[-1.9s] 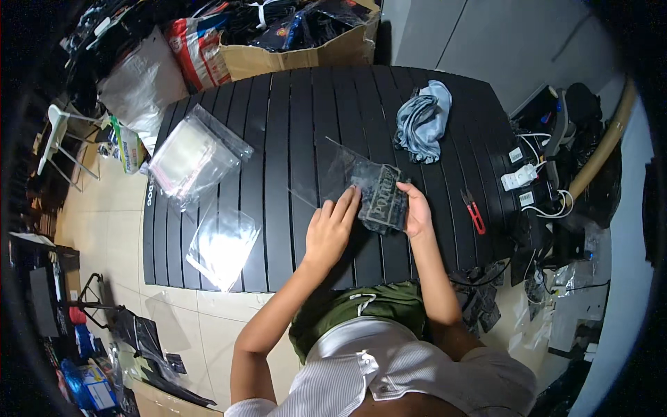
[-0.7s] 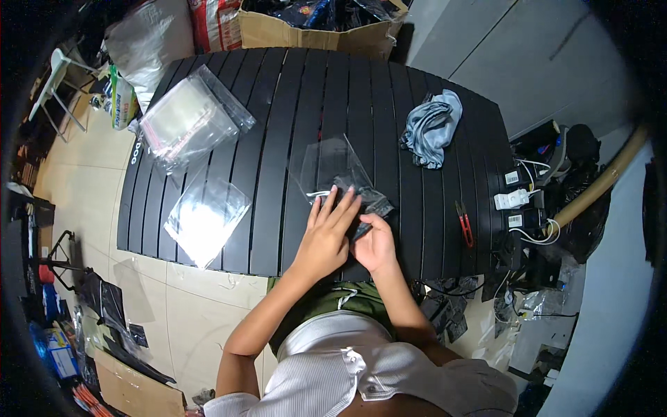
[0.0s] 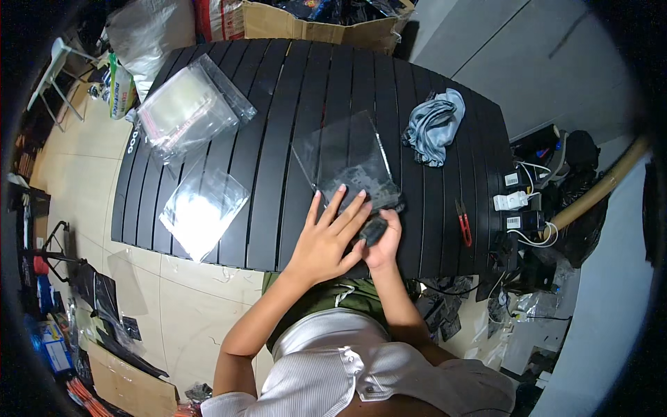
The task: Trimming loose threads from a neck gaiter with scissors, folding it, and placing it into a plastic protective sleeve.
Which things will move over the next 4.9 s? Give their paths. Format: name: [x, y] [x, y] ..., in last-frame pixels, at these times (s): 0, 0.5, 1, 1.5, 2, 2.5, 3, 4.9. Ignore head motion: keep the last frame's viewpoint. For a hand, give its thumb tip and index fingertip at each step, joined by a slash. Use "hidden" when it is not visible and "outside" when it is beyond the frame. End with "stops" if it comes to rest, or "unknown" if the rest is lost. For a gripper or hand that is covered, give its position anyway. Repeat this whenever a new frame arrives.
dark camouflage neck gaiter: [367, 198] [359, 202] [350, 208] [346, 210] [345, 217] [334, 214] [341, 230] [350, 235]
clear plastic sleeve: [348, 169] [350, 189] [344, 202] [345, 212] [346, 220] [337, 221] [341, 236] [348, 227]
left hand: [361, 243]/[368, 207] [331, 233]/[308, 195] [323, 212]/[311, 170] [329, 231]/[331, 205] [325, 234]/[337, 211] [300, 246]/[324, 211] [283, 213]/[300, 224] [297, 200]/[292, 203]
right hand: [382, 211]/[367, 195] [362, 224]/[355, 200] [351, 246]/[351, 213] [350, 249]/[350, 212] [361, 260]/[358, 224] [390, 252]/[417, 226] [384, 244]/[380, 227] [373, 207]/[374, 204]

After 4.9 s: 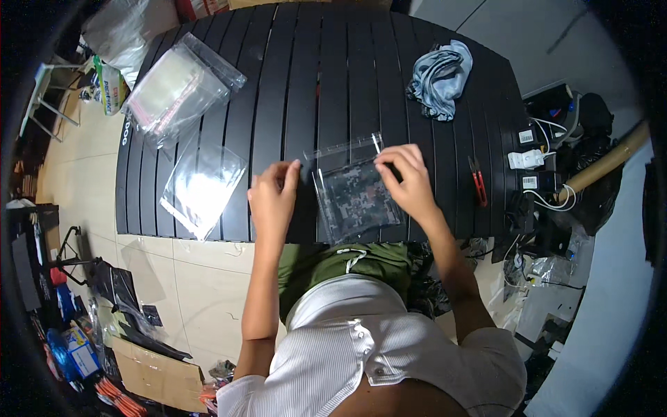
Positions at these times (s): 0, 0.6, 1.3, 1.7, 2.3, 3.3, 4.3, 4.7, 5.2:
dark camouflage neck gaiter: [356, 198] [354, 204] [352, 204] [353, 203] [353, 204] [360, 197] [340, 197] stops
clear plastic sleeve: [353, 190] [353, 198] [351, 199] [351, 198] [351, 198] [356, 190] [334, 189] stops
thin adhesive backing strip: hidden hidden hidden hidden hidden [405, 127] [288, 269] hidden hidden
left hand: [296, 165]/[291, 168] [311, 168]/[308, 165] [311, 169]/[310, 166] [309, 169]/[307, 164] [314, 168]/[314, 161] [309, 166]/[304, 156] [284, 274]/[288, 269] [248, 257]/[228, 250] [316, 249]/[315, 242]
right hand: [378, 166]/[380, 162] [322, 164]/[319, 156] [326, 166]/[324, 160] [330, 163]/[328, 157] [327, 166]/[322, 156] [437, 109]/[437, 107] [286, 260]/[276, 253] [336, 199]/[324, 184] [400, 185]/[404, 167]

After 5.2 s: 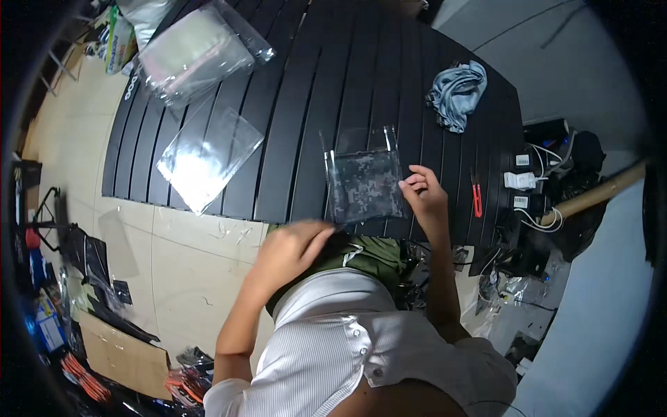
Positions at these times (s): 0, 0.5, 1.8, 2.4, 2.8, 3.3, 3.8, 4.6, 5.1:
dark camouflage neck gaiter: [366, 186] [378, 188] [366, 200] [361, 193] [360, 185] [358, 179] stops
clear plastic sleeve: [364, 177] [378, 179] [366, 190] [359, 183] [361, 177] [360, 172] [361, 170] [362, 173] [363, 175]
left hand: [326, 234]/[325, 227] [379, 162]/[380, 142] [383, 167]/[377, 158] [313, 150]/[307, 163] [320, 133]/[320, 137] [322, 127]/[321, 129] [322, 129]/[321, 128] [321, 140]/[320, 139] [320, 152]/[321, 147]
right hand: [409, 185]/[414, 169] [407, 194]/[416, 172] [401, 207]/[400, 198] [387, 143]/[385, 134] [393, 142]/[389, 142] [395, 136]/[390, 136] [395, 136]/[390, 133] [399, 142]/[394, 138] [401, 154]/[396, 150]

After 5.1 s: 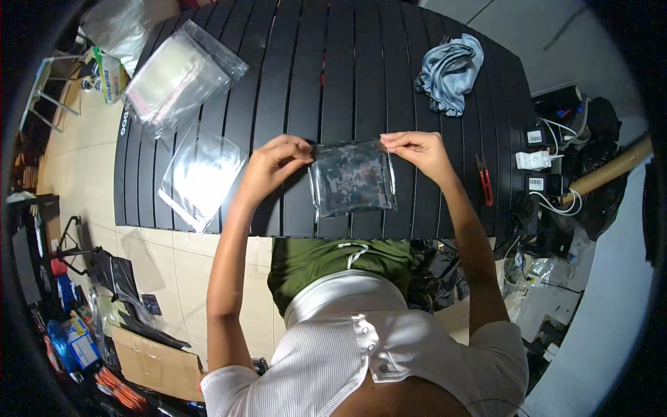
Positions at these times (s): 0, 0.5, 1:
left hand: [304, 161]/[304, 156] [304, 168]/[302, 166] [303, 168]/[294, 169]

